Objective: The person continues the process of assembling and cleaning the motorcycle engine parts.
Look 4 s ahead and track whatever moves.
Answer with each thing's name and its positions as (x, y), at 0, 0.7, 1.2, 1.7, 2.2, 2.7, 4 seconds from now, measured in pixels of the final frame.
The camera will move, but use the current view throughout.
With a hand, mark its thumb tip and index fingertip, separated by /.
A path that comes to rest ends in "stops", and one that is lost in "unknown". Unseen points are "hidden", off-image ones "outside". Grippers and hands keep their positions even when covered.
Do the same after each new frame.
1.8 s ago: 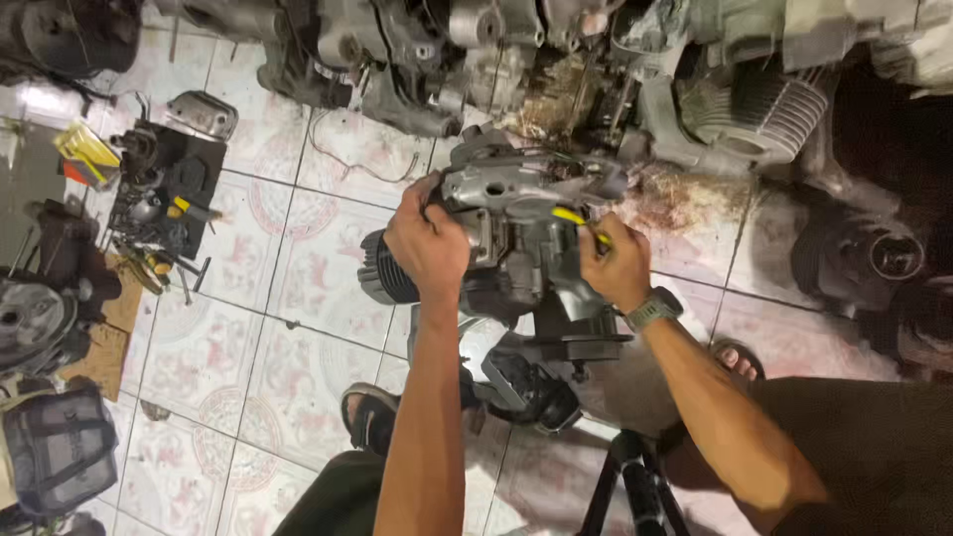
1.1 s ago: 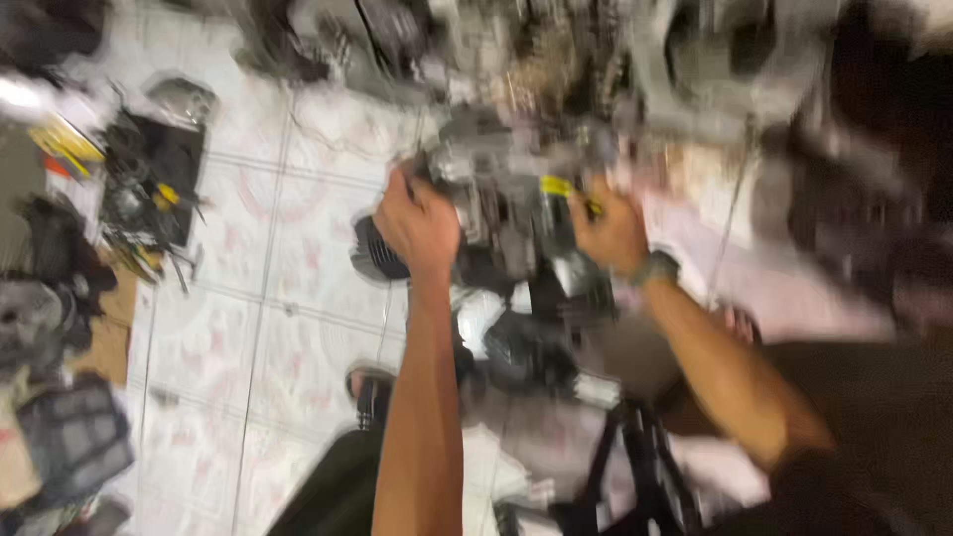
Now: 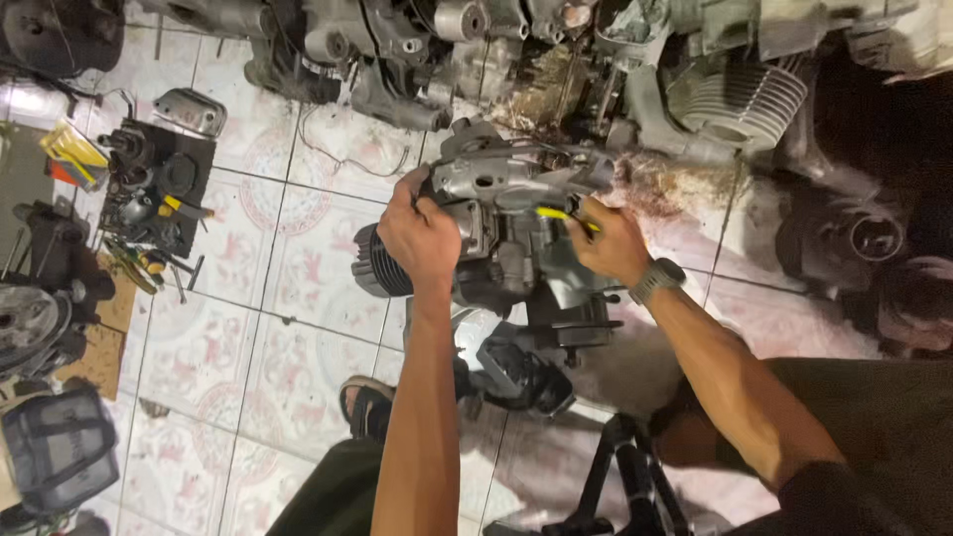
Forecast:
yellow-handled brush: (584, 225) (596, 229) (599, 227) (598, 232) (596, 233) (571, 236) (567, 240)
right hand: (571, 221)/(583, 231) (576, 230)/(586, 229) (579, 228)/(596, 232) (572, 233)/(586, 234) (576, 236)/(583, 237) (551, 234)/(563, 237) (545, 236)/(558, 245)

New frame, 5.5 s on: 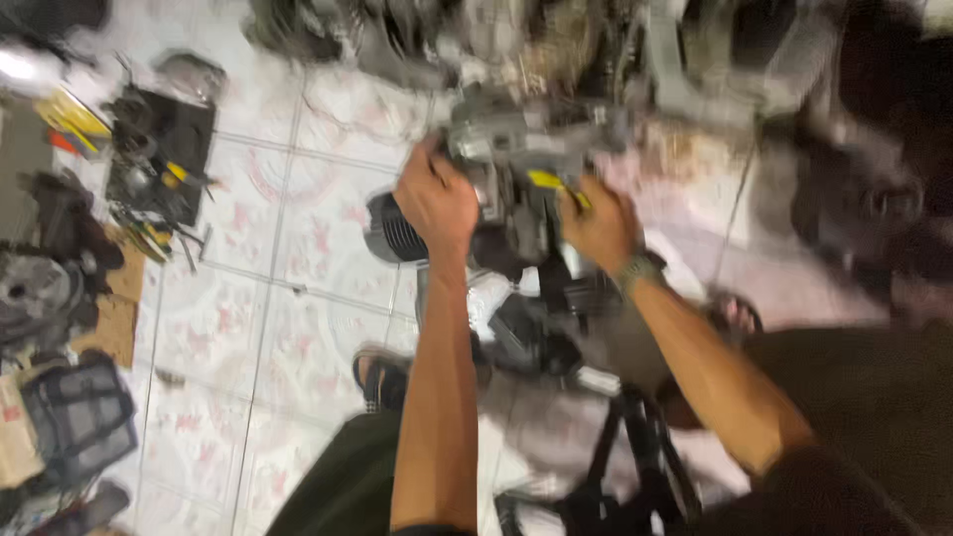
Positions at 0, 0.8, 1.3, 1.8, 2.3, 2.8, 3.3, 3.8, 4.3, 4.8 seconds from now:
yellow-handled brush: (581, 199) (587, 201) (603, 202) (583, 199) (569, 197) (578, 200) (559, 173) (553, 187) (550, 200) (554, 196)
left hand: (428, 155)/(436, 132) (434, 161)/(437, 130) (434, 163)/(441, 133) (435, 162)/(438, 139) (434, 163)/(437, 136) (434, 166)/(438, 140) (438, 166)/(441, 132) (439, 168)/(451, 135) (438, 160)/(448, 131) (446, 166)/(450, 136)
right hand: (561, 193)/(577, 206) (571, 193)/(583, 207) (585, 195)/(596, 207) (568, 194)/(578, 206) (549, 187)/(563, 200) (556, 190)/(565, 206) (556, 155)/(556, 152) (549, 152)/(551, 154) (546, 176)/(546, 180) (553, 174)/(545, 152)

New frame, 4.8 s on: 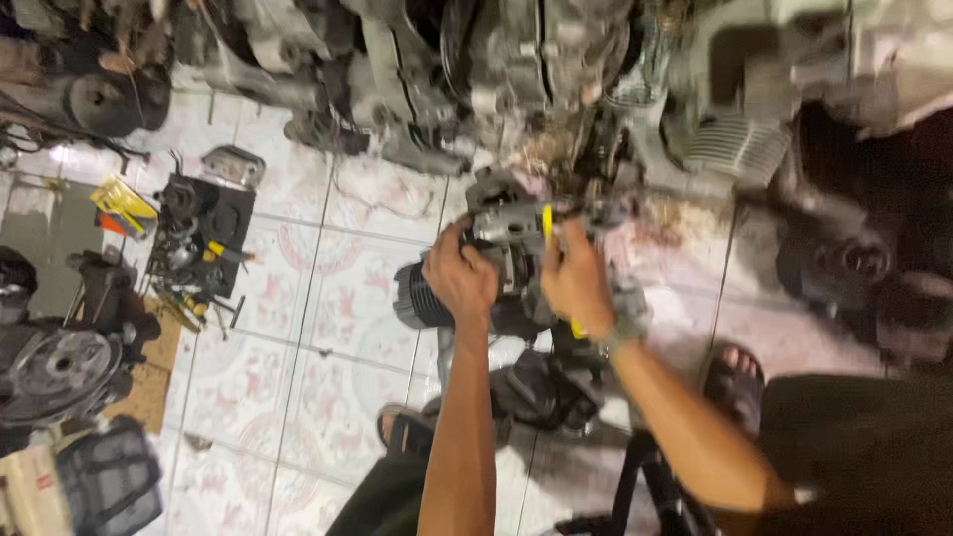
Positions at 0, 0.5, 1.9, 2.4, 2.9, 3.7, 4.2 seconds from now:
yellow-handled brush: (560, 268) (555, 261) (551, 275) (598, 256) (586, 248) (583, 256) (558, 255)
right hand: (558, 250)/(549, 232) (555, 236)/(551, 241) (548, 256)/(546, 269) (569, 257)/(582, 247) (557, 250)/(572, 257) (556, 255)/(567, 262) (530, 253)/(539, 258)

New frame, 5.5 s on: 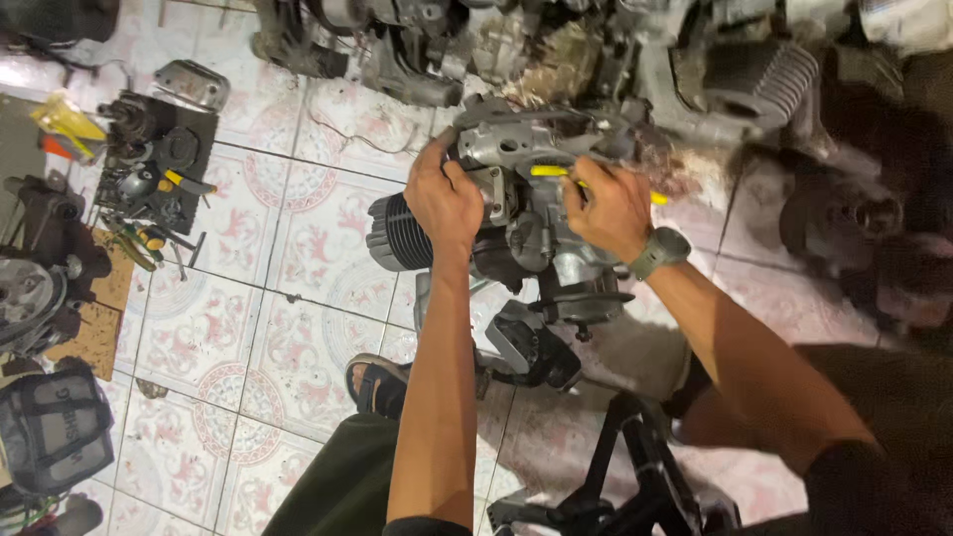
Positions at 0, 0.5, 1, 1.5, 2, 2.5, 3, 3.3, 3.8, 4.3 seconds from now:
yellow-handled brush: (597, 182) (620, 194) (659, 242) (646, 320) (623, 346) stops
dark cleaning rag: (509, 360) (509, 360) (509, 360) (500, 376) (504, 363) (512, 371) (548, 306) (602, 291) (604, 236) (562, 254)
left hand: (445, 158)/(446, 130) (446, 167)/(448, 138) (379, 281)/(387, 262) (464, 385)/(456, 377) (480, 387)/(478, 396) (507, 366)/(510, 354) (536, 298)/(531, 286) (601, 315)/(587, 296) (583, 314)/(601, 315) (578, 271)/(554, 246)
right hand: (568, 181)/(579, 188) (592, 184)/(609, 190) (652, 241)/(660, 242) (636, 311)/(642, 307) (618, 350)/(630, 340) (526, 393)/(517, 363) (561, 324)/(568, 321) (628, 292)/(602, 259) (691, 248)/(689, 253) (589, 307)/(579, 279)

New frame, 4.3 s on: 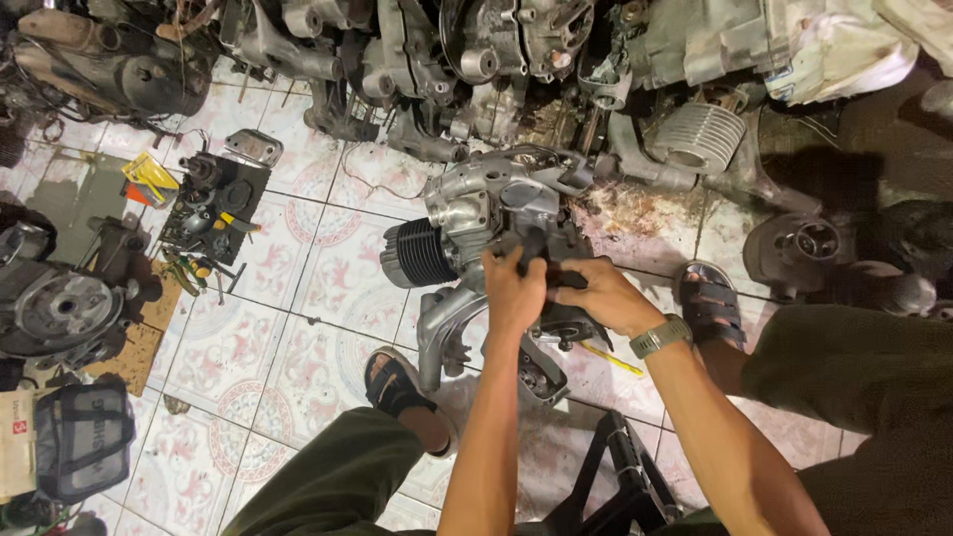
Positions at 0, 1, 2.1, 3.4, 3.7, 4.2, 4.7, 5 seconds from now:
dark cleaning rag: (539, 264) (490, 190) (505, 179) (500, 175) (499, 169) (520, 196) (510, 194) (513, 202)
left hand: (545, 267)/(529, 253) (466, 183)/(470, 156) (472, 170)/(474, 176) (465, 166)/(465, 170) (470, 170)/(468, 172) (462, 168)/(464, 166) (467, 169)/(469, 169) (469, 174)/(470, 175)
right hand: (553, 294)/(545, 272) (495, 170)/(487, 162) (496, 175)/(495, 170) (497, 165)/(498, 171) (499, 168)/(496, 167) (509, 188)/(505, 185) (494, 195)/(491, 196) (497, 204)/(495, 201)

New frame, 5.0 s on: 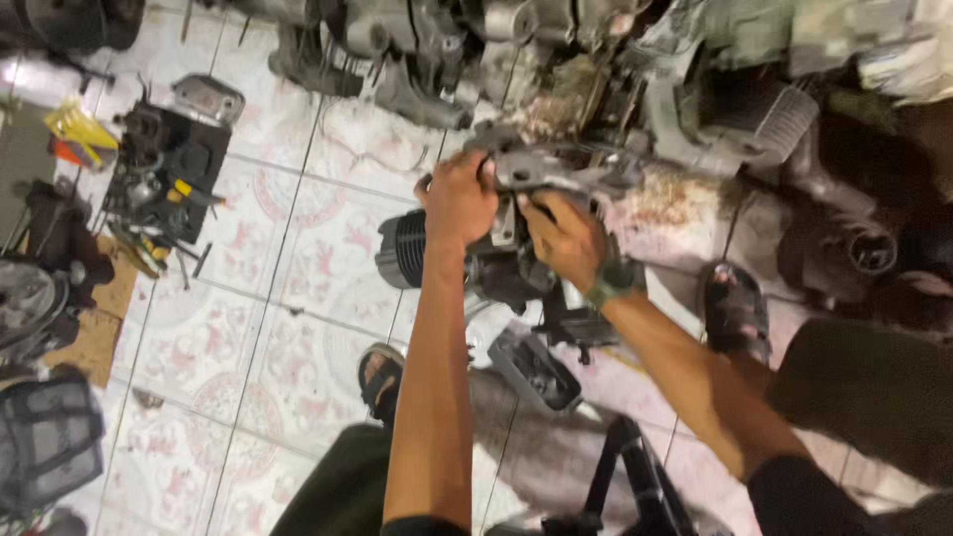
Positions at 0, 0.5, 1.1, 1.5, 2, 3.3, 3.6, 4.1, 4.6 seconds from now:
dark cleaning rag: (543, 205) (557, 200) (553, 196) (552, 203) (552, 202) (568, 197) (579, 196) (567, 169) (611, 180)
right hand: (526, 211)/(523, 207) (541, 205)/(533, 190) (544, 208)/(536, 203) (545, 216)/(555, 219) (539, 220)/(541, 220) (558, 201)/(565, 221) (570, 185)/(576, 186) (555, 209)/(552, 164) (616, 183)/(608, 188)

